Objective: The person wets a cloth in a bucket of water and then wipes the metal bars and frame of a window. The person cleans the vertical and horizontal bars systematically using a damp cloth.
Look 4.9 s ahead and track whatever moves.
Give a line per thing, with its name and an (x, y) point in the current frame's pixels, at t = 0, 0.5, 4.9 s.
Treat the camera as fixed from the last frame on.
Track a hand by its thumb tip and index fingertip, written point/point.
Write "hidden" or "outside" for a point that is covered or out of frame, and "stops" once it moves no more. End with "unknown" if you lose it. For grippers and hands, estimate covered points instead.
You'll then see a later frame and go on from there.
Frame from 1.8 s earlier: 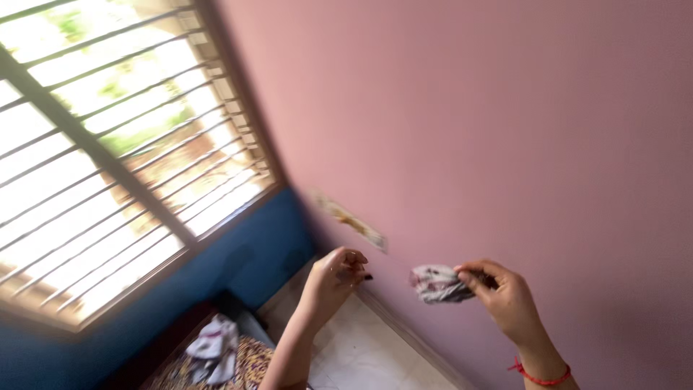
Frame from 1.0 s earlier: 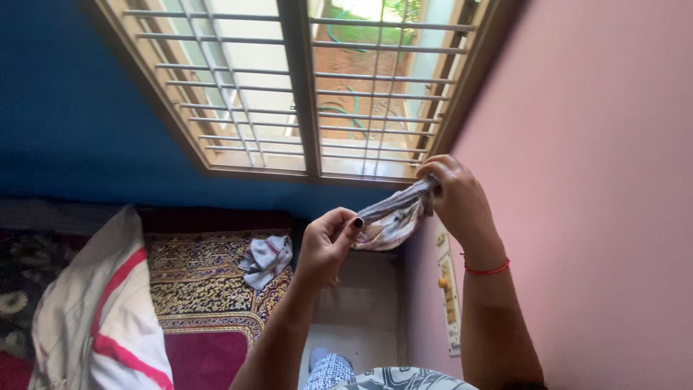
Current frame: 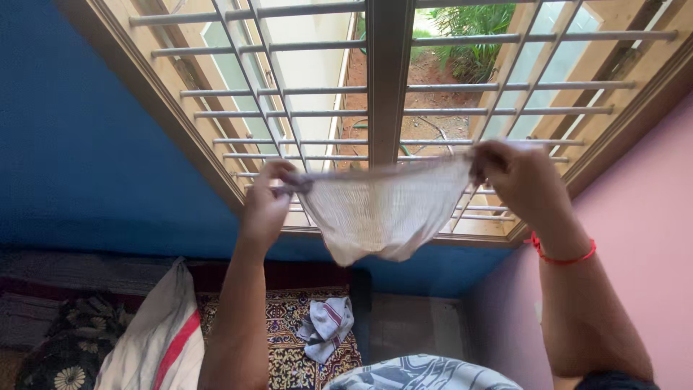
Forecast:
stained off-white cleaning cloth: (381, 210) (317, 176) outside
left hand: (287, 194)/(293, 174) (320, 162)/(312, 147) outside
right hand: (480, 158)/(472, 156) (351, 187)/(346, 182) unknown

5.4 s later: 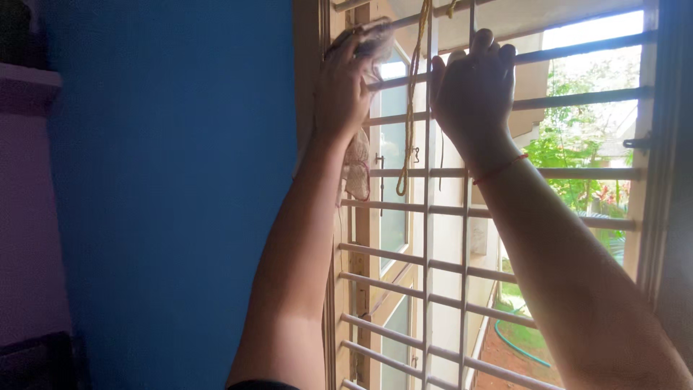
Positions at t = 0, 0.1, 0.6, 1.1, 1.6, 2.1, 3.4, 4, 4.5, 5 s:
stained off-white cleaning cloth: (362, 76) (354, 70) (330, 126) (346, 130) (335, 94) (349, 155) outside outside outside outside
left hand: (354, 64)/(359, 52) (350, 59)/(362, 48) (341, 84)/(344, 83) (345, 86)/(352, 88) (341, 74)/(351, 66) (344, 124)/(362, 90) (334, 126)/(318, 90) (337, 127)/(320, 90) (335, 133)/(316, 95) (333, 128)/(314, 92)
right hand: (437, 62)/(461, 70) (441, 62)/(465, 69) (444, 63)/(468, 65) (431, 71)/(460, 71) (430, 61)/(459, 65) (434, 64)/(462, 66) outside outside outside outside

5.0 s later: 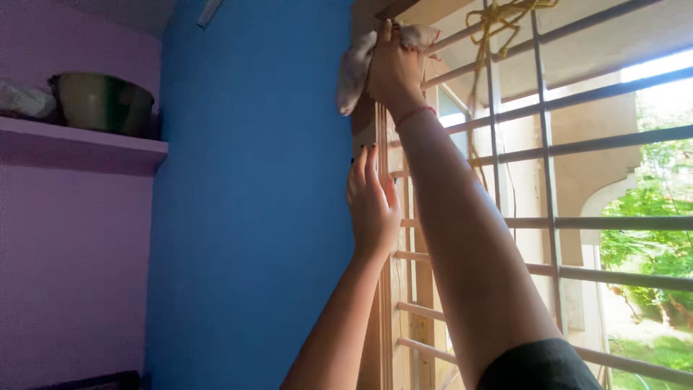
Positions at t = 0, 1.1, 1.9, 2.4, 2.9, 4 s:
stained off-white cleaning cloth: (374, 56) (366, 64) (359, 86) (387, 93) hidden (380, 125)
left hand: (390, 176)/(371, 141) (391, 180)/(349, 145) (389, 184)/(348, 150) (386, 184)/(346, 154) (387, 190)/(355, 154) (384, 209)/(346, 182)
right hand: (368, 62)/(384, 13) (365, 70)/(372, 41) (373, 91)/(385, 31) (354, 95)/(355, 52) unknown

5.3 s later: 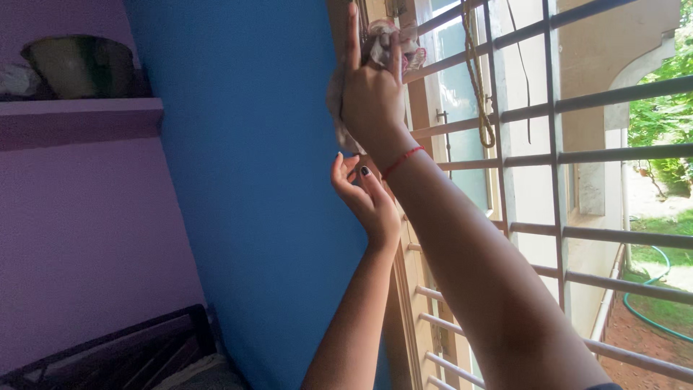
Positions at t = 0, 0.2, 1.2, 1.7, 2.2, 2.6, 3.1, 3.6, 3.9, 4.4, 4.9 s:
stained off-white cleaning cloth: (377, 56) (373, 63) (400, 182) (368, 137) (336, 93) (394, 104) (394, 109) (388, 106) (387, 146) (401, 158) (396, 160)
left hand: (366, 172)/(341, 156) (387, 177)/(351, 161) (413, 199)/(377, 158) unknown
right hand: (356, 81)/(359, 14) (348, 85)/(337, 21) (399, 189)/(403, 149) (455, 131)/(444, 123) (489, 133)/(475, 138) (507, 121)/(498, 125) (514, 130)/(495, 135) (534, 128)/(519, 132) (544, 135)/(566, 99) (524, 150)/(556, 100) (535, 158)/(565, 101)

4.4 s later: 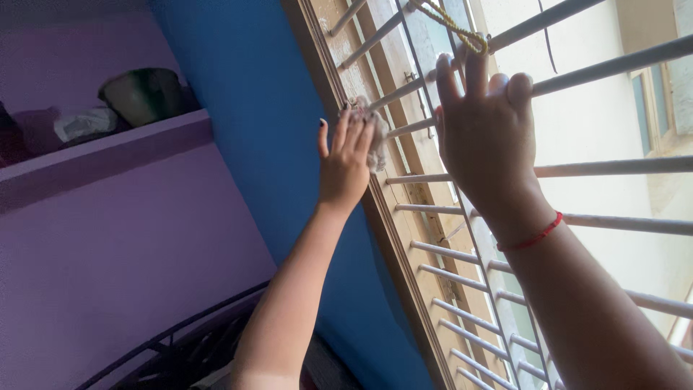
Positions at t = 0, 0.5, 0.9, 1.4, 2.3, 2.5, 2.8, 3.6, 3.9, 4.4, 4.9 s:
stained off-white cleaning cloth: (368, 132) (367, 134) (378, 163) (377, 162) (393, 185) (393, 197) (391, 186) (401, 220) (395, 221) (422, 260) (427, 264)
left hand: (369, 145)/(369, 122) (364, 149)/(377, 132) (371, 145)/(378, 116) (365, 175)/(368, 137) (385, 190)/(394, 165) (377, 196)/(395, 169) (371, 188)/(395, 155) (387, 225)/(403, 187) (376, 216)/(396, 182) (421, 276)/(413, 226) (415, 272)/(422, 225)
right hand: (446, 108)/(455, 58) (453, 114)/(458, 58) (454, 112)/(458, 61) (454, 115)/(455, 67) (451, 122)/(464, 104) (454, 122)/(467, 111) (463, 135)/(469, 116) (457, 126)/(463, 108) (458, 132)/(462, 122) (464, 262)/(457, 230) (499, 320)/(484, 285)

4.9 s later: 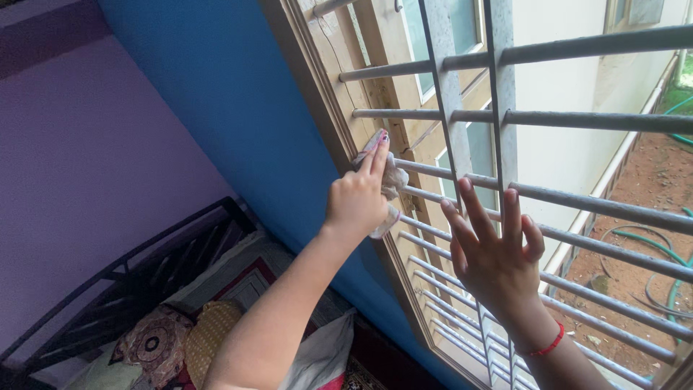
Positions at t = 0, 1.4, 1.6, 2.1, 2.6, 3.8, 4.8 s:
stained off-white cleaning cloth: (387, 182) (386, 207) (396, 229) (408, 263) (379, 199) (379, 239) (392, 250)
left hand: (373, 192)/(381, 136) (366, 214)/(382, 172) (382, 239)/(389, 195) (390, 277)/(393, 246) (364, 280)/(371, 260) (376, 277)/(385, 258) (401, 278)/(404, 261)
right hand: (462, 237)/(450, 203) (460, 244)/(453, 227) (462, 254)/(452, 240) (412, 286)/(413, 256) (372, 210)/(391, 184) (390, 265)/(387, 231) (407, 274)/(391, 245)

